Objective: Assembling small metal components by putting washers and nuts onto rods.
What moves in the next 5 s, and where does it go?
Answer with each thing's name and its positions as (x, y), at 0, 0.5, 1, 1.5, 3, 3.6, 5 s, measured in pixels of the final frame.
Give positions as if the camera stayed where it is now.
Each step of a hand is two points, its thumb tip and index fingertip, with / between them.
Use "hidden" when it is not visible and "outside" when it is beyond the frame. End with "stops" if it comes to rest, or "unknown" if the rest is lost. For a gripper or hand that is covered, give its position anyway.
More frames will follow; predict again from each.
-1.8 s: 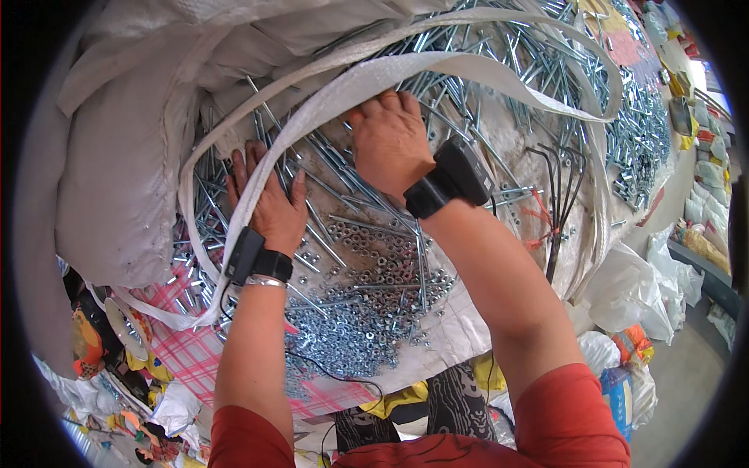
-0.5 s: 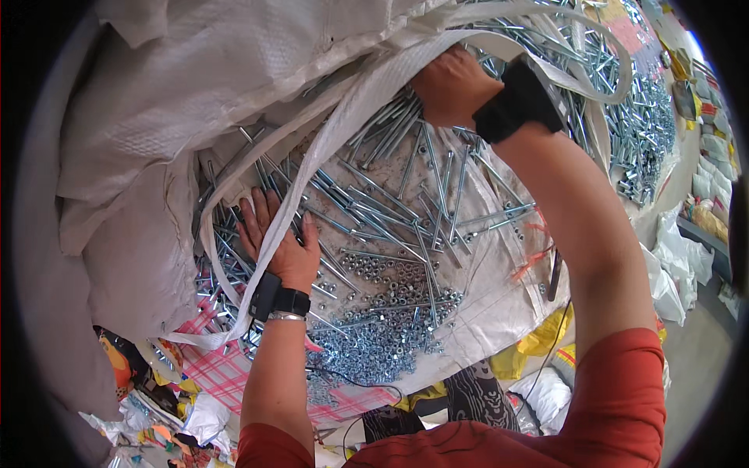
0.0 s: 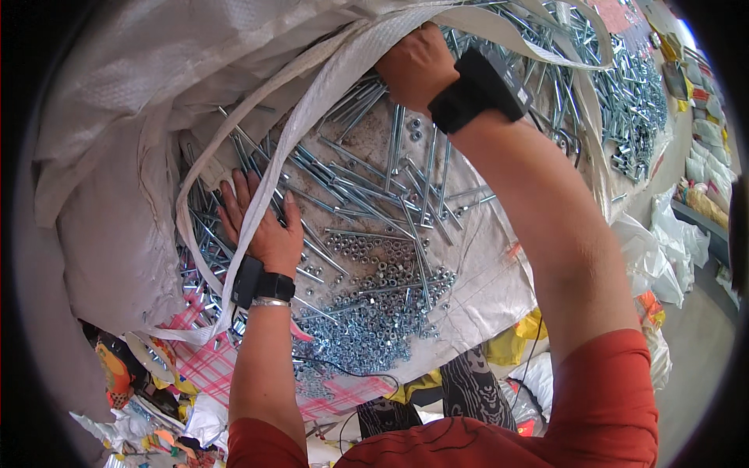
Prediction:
bunch of long steel bolts: (363, 99) (304, 224) hidden hidden hidden hidden hidden
bunch of long steel bolts: hidden (483, 77) (483, 77) (483, 77) (409, 87) hidden hidden
bunch of long steel bolts: hidden (428, 83) (428, 83) (428, 83) hidden (422, 66) (336, 232)
left hand: (284, 198)/(251, 172) (266, 209)/(249, 173) (267, 201)/(248, 170) (265, 210)/(244, 177) (267, 205)/(247, 173) (271, 199)/(248, 172) (267, 197)/(245, 171)
right hand: (395, 68)/(377, 48) (355, 252)/(355, 243) (472, 102)/(467, 85) (501, 45)/(548, 40) (436, 131)/(435, 100) (447, 78)/(450, 46) (376, 278)/(363, 256)

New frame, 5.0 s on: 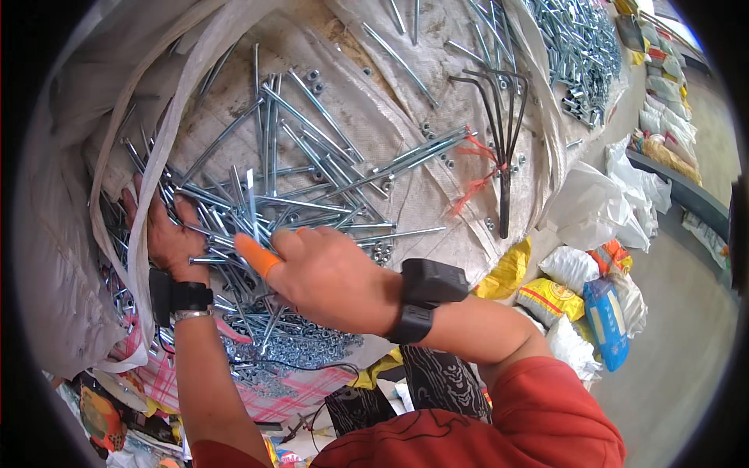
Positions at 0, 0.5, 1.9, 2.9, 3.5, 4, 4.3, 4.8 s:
bunch of long steel bolts: (491, 37) (474, 32) (325, 235) hidden hidden hidden hidden hidden
bunch of long steel bolts: hidden hidden outside outside outside outside (246, 178) hidden
left hand: (174, 198)/(147, 175) (168, 205)/(142, 179) (172, 206)/(144, 182) (176, 215)/(149, 190) (177, 215)/(152, 191) (179, 211)/(152, 187) (177, 207)/(151, 181) (172, 211)/(146, 184)
right hand: (291, 268)/(271, 245) (473, 59)/(489, 31) (375, 229)/(364, 215) outside outside (355, 22)/(353, 12) (322, 209)/(307, 181) outside

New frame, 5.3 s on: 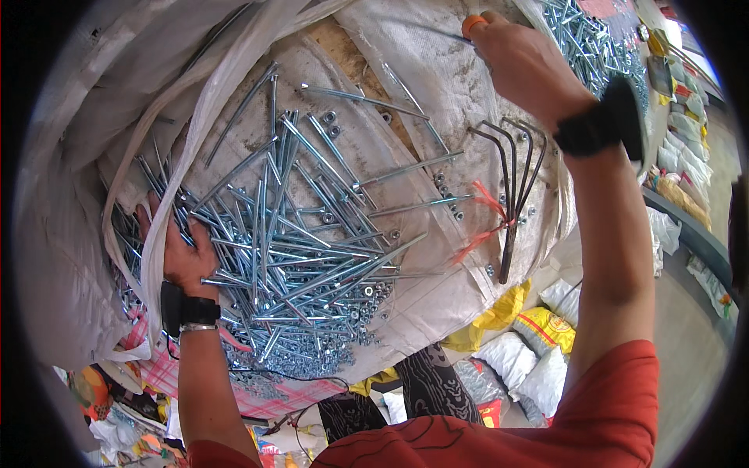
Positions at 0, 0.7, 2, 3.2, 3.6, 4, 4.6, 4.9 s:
narrow white sack strap loop: (108, 222) (108, 222) (108, 222) (108, 222) (108, 222) (108, 222) (201, 278) (232, 306)
long steel bolt: (427, 28) (324, 247) hidden hidden hidden hidden hidden hidden
left hand: (186, 220)/(161, 192) (181, 216)/(156, 196) (175, 226)/(152, 207) (220, 232)/(201, 201) (218, 343)/(193, 333) (199, 352)/(177, 351) stops
right hand: (496, 63)/(481, 46) (410, 117)/(410, 99) (521, 67)/(517, 49) (279, 270)/(263, 230) (245, 328)/(227, 321) (200, 341)/(188, 301) (200, 307)/(195, 287) (211, 333)/(205, 327)

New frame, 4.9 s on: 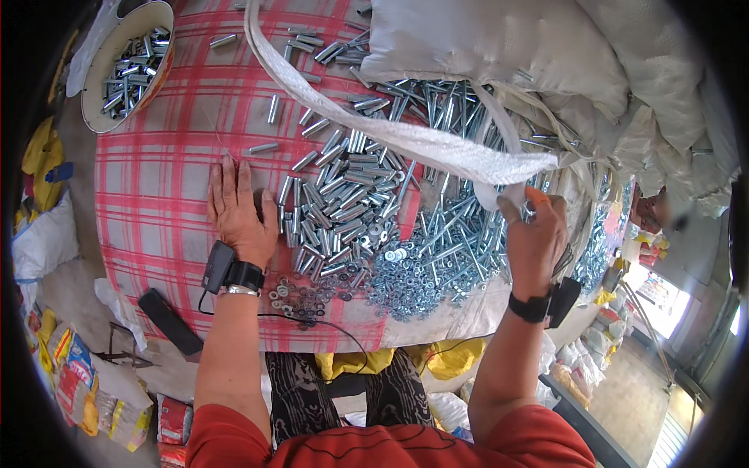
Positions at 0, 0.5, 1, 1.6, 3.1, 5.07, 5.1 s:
narrow white sack strap loop: (497, 201) (506, 186) (541, 187) (485, 220) stops
bunch of long steel bolts: (439, 105) (439, 105) (439, 105) (443, 93) (403, 174) hidden hidden
handful of short metal sleeves: hidden hidden hidden hidden hidden (327, 128) (301, 117)
left hand: (264, 194)/(243, 160) (257, 190)/(241, 160) (433, 113)/(418, 63) (440, 123)/(422, 70) (431, 251)/(422, 216) (337, 149)/(339, 119) (298, 119)/(293, 95)
right hand: (507, 199)/(525, 195) (492, 188)/(518, 181) (552, 186)/(556, 183) (497, 176)/(497, 158) (436, 230)/(440, 207) (497, 258)/(518, 246) (497, 258)/(518, 246)

